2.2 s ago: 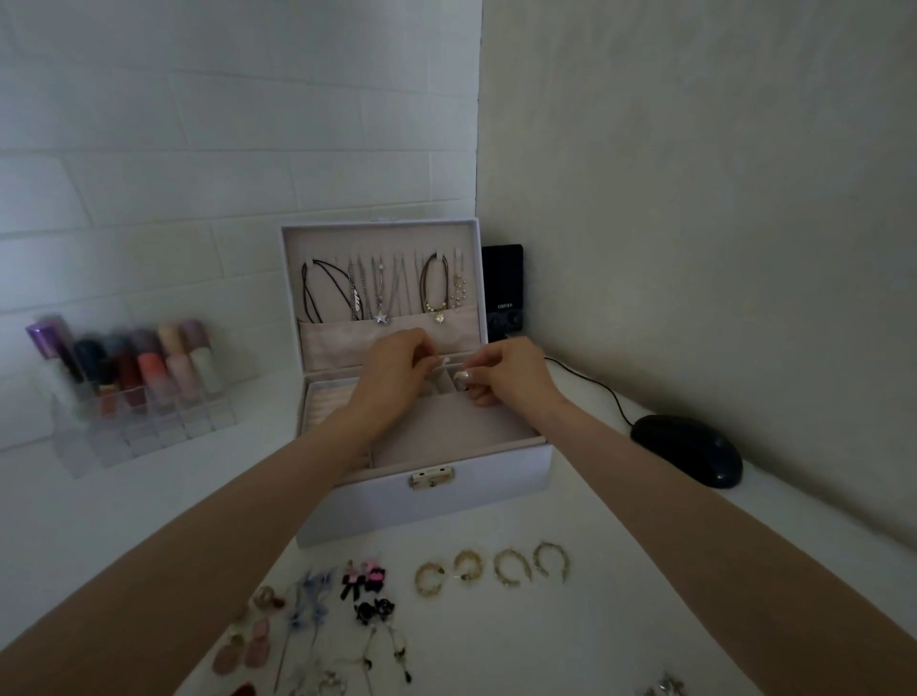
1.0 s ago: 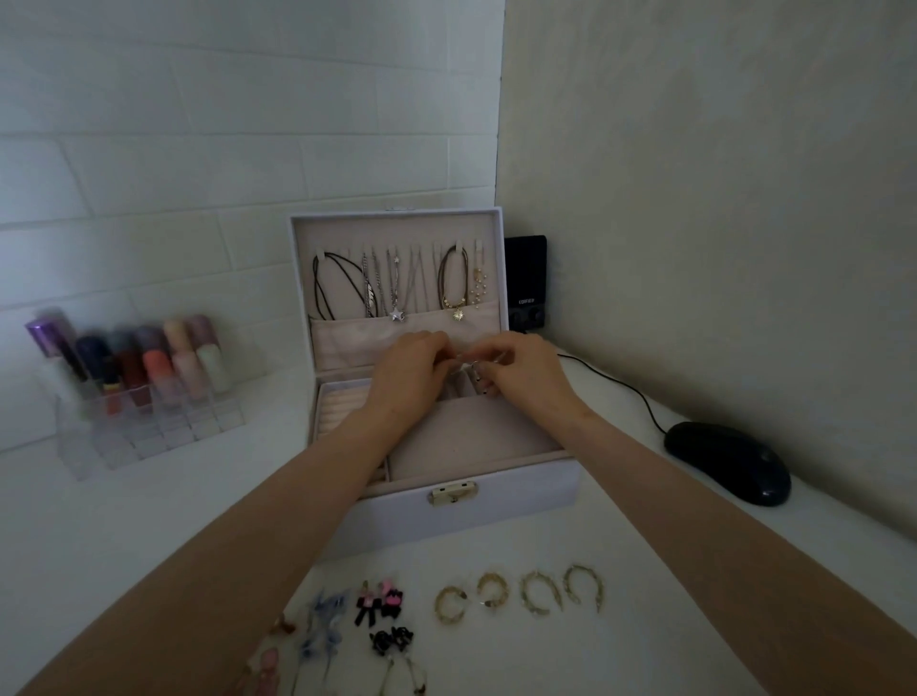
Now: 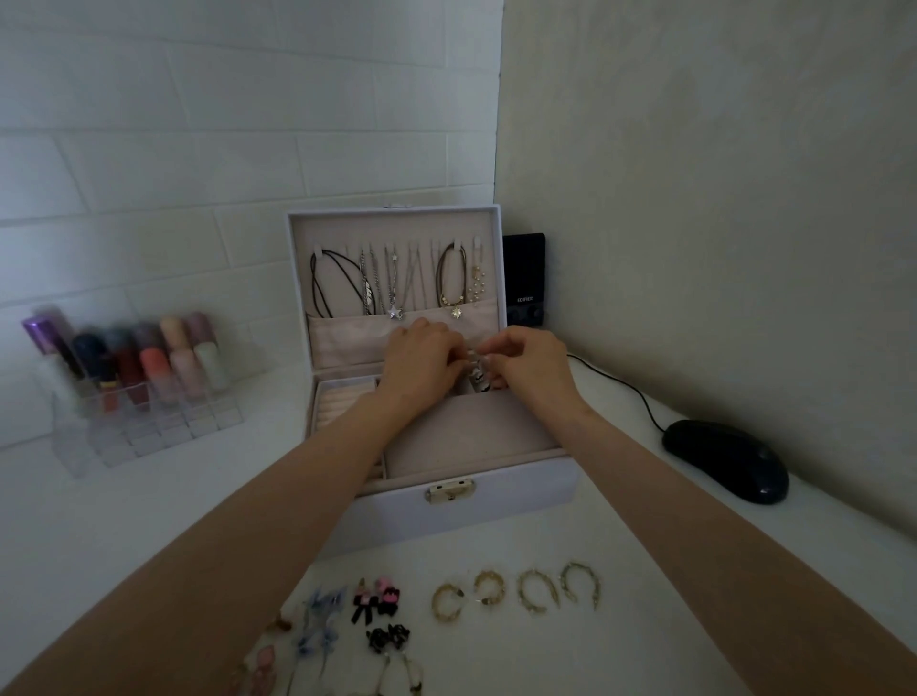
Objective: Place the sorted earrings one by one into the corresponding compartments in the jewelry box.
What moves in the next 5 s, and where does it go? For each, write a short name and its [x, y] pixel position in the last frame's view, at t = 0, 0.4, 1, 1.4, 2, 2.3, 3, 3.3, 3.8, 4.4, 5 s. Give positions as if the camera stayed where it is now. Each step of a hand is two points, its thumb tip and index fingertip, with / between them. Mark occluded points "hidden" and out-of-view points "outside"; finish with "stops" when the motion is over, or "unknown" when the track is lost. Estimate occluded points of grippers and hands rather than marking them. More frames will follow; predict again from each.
thin twisted gold hoop earring: [537, 590] [537, 590] [537, 590] [537, 590] [537, 590] [537, 590] [537, 590] [537, 590] [548, 579] [469, 404] [439, 372]
thin twisted gold hoop earring: [580, 584] [580, 584] [580, 584] [580, 584] [580, 584] [580, 584] [580, 584] [580, 584] [573, 580] [524, 412] [466, 373]
left hand: [468, 354]/[460, 350] [468, 357]/[460, 346] [459, 366]/[458, 355] [458, 367]/[455, 358] [461, 367]/[453, 359] [465, 368]/[455, 362] [468, 397]/[459, 389] [529, 511]/[501, 482] [558, 599]/[539, 546] [477, 390]/[458, 393] [442, 345]/[430, 343]
right hand: [487, 360]/[479, 353] [490, 361]/[482, 351] [485, 381]/[467, 372] [486, 375]/[464, 372] [475, 385]/[466, 375] [475, 380]/[467, 372] [510, 415]/[508, 403] [544, 545]/[540, 520] [573, 602]/[573, 561] [526, 411]/[532, 400] [472, 366]/[478, 360]

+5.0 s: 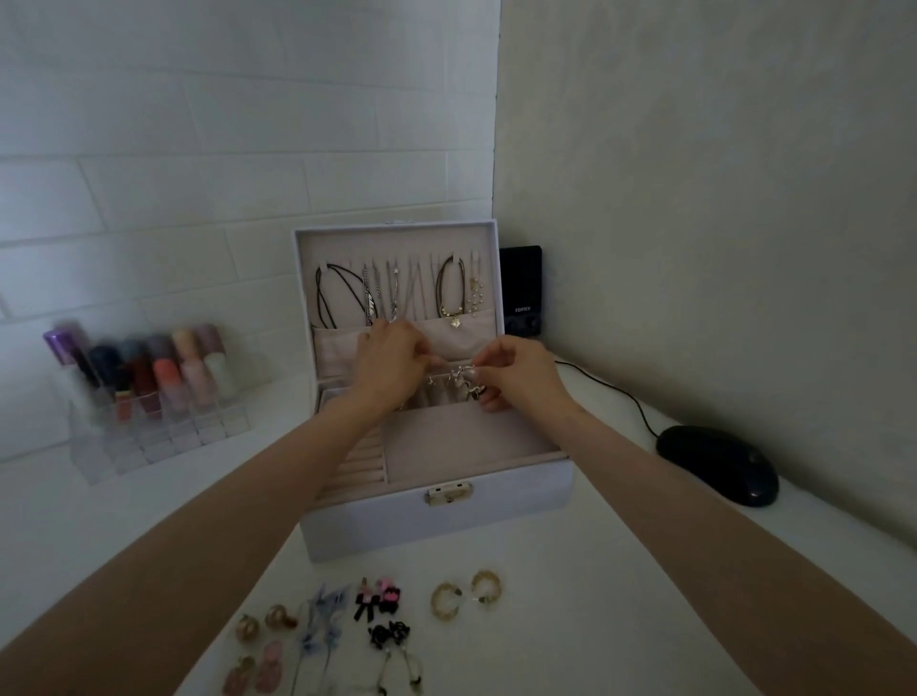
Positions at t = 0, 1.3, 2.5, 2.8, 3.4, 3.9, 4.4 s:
thin twisted gold hoop earring: [438, 380] [436, 389] [451, 400] [451, 400] hidden hidden hidden
thin twisted gold hoop earring: [464, 380] [457, 387] [461, 399] [461, 399] hidden hidden hidden
thick gold hoop earring: [447, 600] [447, 600] [455, 582] [454, 489] [399, 390] [416, 379] [421, 382]
thick gold hoop earring: [487, 587] [487, 587] [479, 577] [470, 491] [430, 392] [433, 382] [437, 383]
left hand: [441, 354]/[430, 353] [428, 349]/[415, 353] [473, 615]/[454, 559] [465, 503]/[443, 473] [410, 388]/[404, 368] [407, 375]/[419, 362] [414, 376]/[424, 367]
right hand: [470, 374]/[476, 368] [462, 366]/[445, 364] [482, 588]/[474, 553] [469, 484]/[467, 476] [450, 382]/[442, 374] stops

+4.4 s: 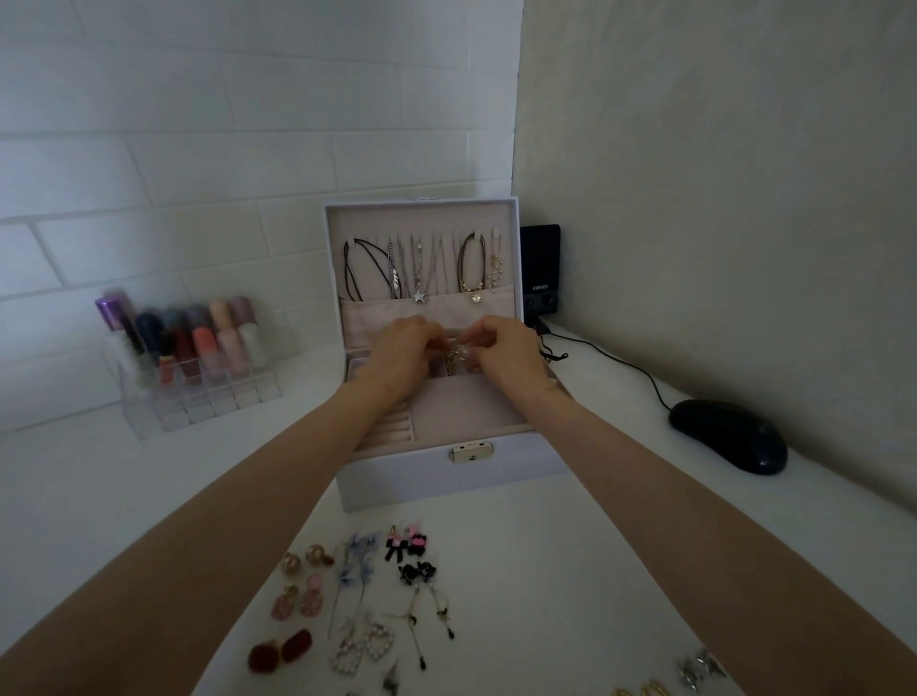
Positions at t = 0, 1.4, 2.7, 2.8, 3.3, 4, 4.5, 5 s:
beige compartment cover flap: [483, 405] [483, 405] [483, 405] [483, 405] [483, 405] [483, 405] [481, 399] [441, 351]
thick gold hoop earring: [443, 353] [420, 365] [426, 367] [437, 382] stops
thick gold hoop earring: [458, 353] [436, 362] [446, 363] [455, 374] stops
left hand: [436, 348]/[445, 340] [415, 343]/[421, 339] [418, 356]/[445, 350] [415, 357]/[440, 343] [387, 375]/[393, 361] [419, 458]/[408, 418] [420, 456]/[414, 418] [403, 470]/[458, 425]
right hand: [467, 354]/[460, 343] [456, 364]/[445, 355] [479, 357]/[459, 354] [484, 354]/[461, 345] [482, 382]/[474, 373] [508, 374]/[513, 366] [524, 350]/[515, 345] [521, 315]/[496, 308]

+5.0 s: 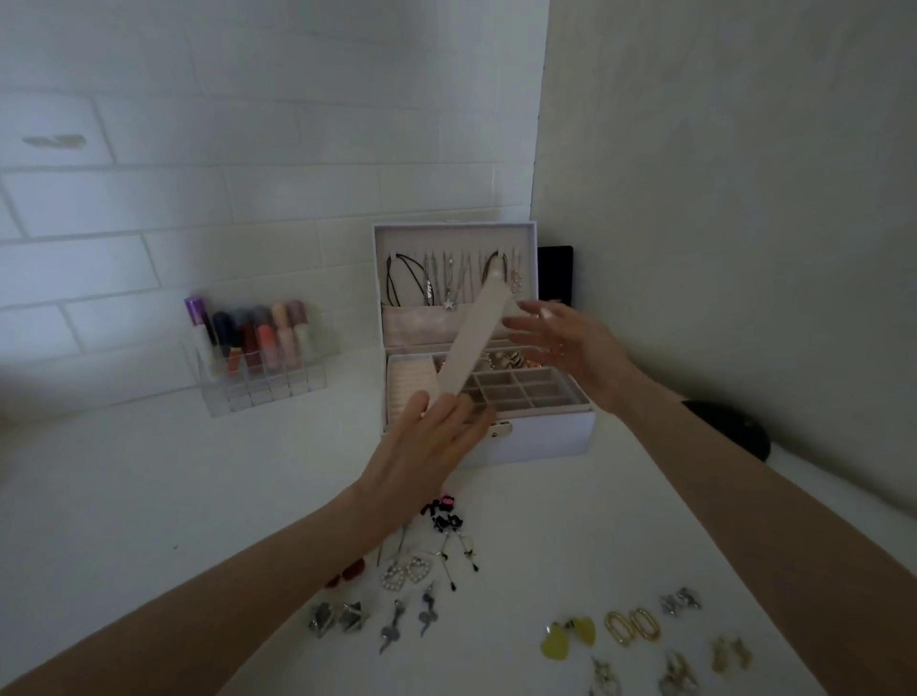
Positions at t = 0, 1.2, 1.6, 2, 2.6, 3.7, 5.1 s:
white jewelry box: [473, 352] [491, 349] [521, 352] [520, 356] [530, 356] [548, 367] [548, 367]
beige compartment cover flap: [473, 340] [372, 376] [409, 386] [405, 388] [425, 390] [447, 410] [447, 410]
left hand: [437, 442]/[482, 407] [443, 448]/[449, 414] [486, 456]/[494, 421] [480, 434]/[489, 420] [496, 435]/[507, 415] [450, 491]/[437, 489] [433, 491]/[423, 486]
right hand: [537, 318]/[517, 312] [576, 384]/[573, 396] [610, 389]/[606, 399] [611, 392]/[605, 399] [622, 388]/[624, 398] [473, 458]/[470, 457] [439, 482]/[432, 469]

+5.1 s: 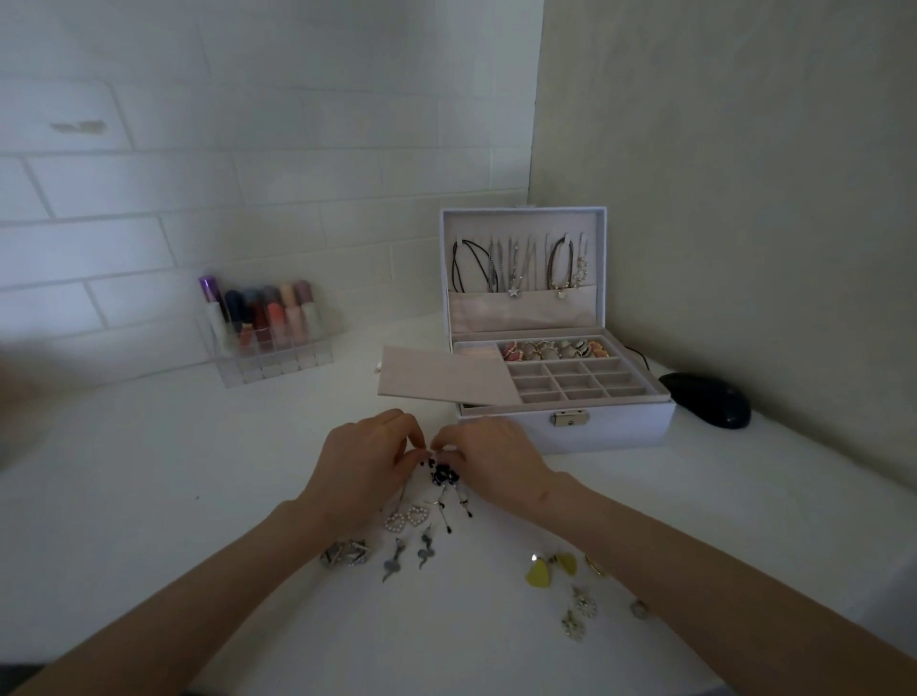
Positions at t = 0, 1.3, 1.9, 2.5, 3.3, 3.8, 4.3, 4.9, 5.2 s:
pink and black bow earring: [424, 456] [514, 364] [520, 367] stops
pink and black bow earring: [437, 456] [546, 356] [541, 355] [539, 360] [533, 370] stops
black flower dangle earring: [438, 488] [438, 488] [438, 488] [438, 488] [438, 488] [438, 488] [439, 484] [461, 449] [497, 380]
black flower dangle earring: [454, 485] [454, 485] [454, 485] [454, 485] [454, 485] [454, 485] [453, 481] [477, 443] [523, 379]
left hand: [431, 448]/[422, 444] [516, 349]/[500, 353] [525, 355]/[514, 346] [524, 356]/[523, 352] [491, 334]/[491, 332] [490, 350]/[484, 351] [448, 456]/[448, 440] [472, 434]/[465, 427] [500, 367]/[492, 361]
right hand: [437, 442]/[431, 432] [549, 346]/[547, 342] [552, 348]/[543, 343] [546, 359]/[540, 351] [539, 363]/[527, 364] [537, 350]/[528, 347] [444, 458]/[440, 445] [476, 435]/[480, 437] [522, 369]/[524, 366]

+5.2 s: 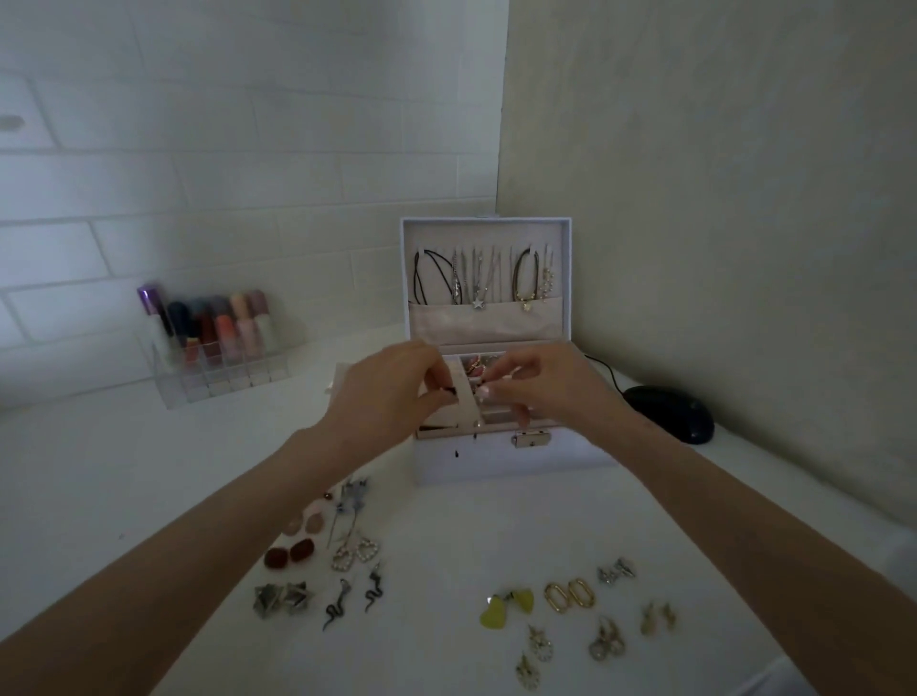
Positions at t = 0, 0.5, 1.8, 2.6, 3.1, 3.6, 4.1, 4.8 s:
black flower dangle earring: [453, 402] [514, 350] [525, 372] [521, 386] stops
black flower dangle earring: [480, 400] [537, 349] [547, 364] [530, 386] stops
blue butterfly dangle earring: [344, 501] [344, 501] [344, 501] [344, 501] [344, 501] [343, 498] [341, 496] [411, 445]
blue butterfly dangle earring: [357, 498] [357, 498] [357, 498] [357, 498] [357, 498] [356, 496] [355, 493] [431, 438]
left hand: [457, 387]/[449, 381] [516, 340]/[508, 335] [523, 369]/[522, 366] [491, 349]/[493, 348] [486, 355]/[488, 355] [402, 444]/[388, 442] [354, 458]/[347, 454] [409, 416]/[400, 419]
right hand: [480, 390]/[482, 386] [536, 341]/[536, 337] [545, 349]/[546, 345] [535, 382]/[533, 377] [527, 369]/[525, 370] [409, 452]/[408, 455] [354, 472]/[359, 465] [441, 419]/[449, 430]

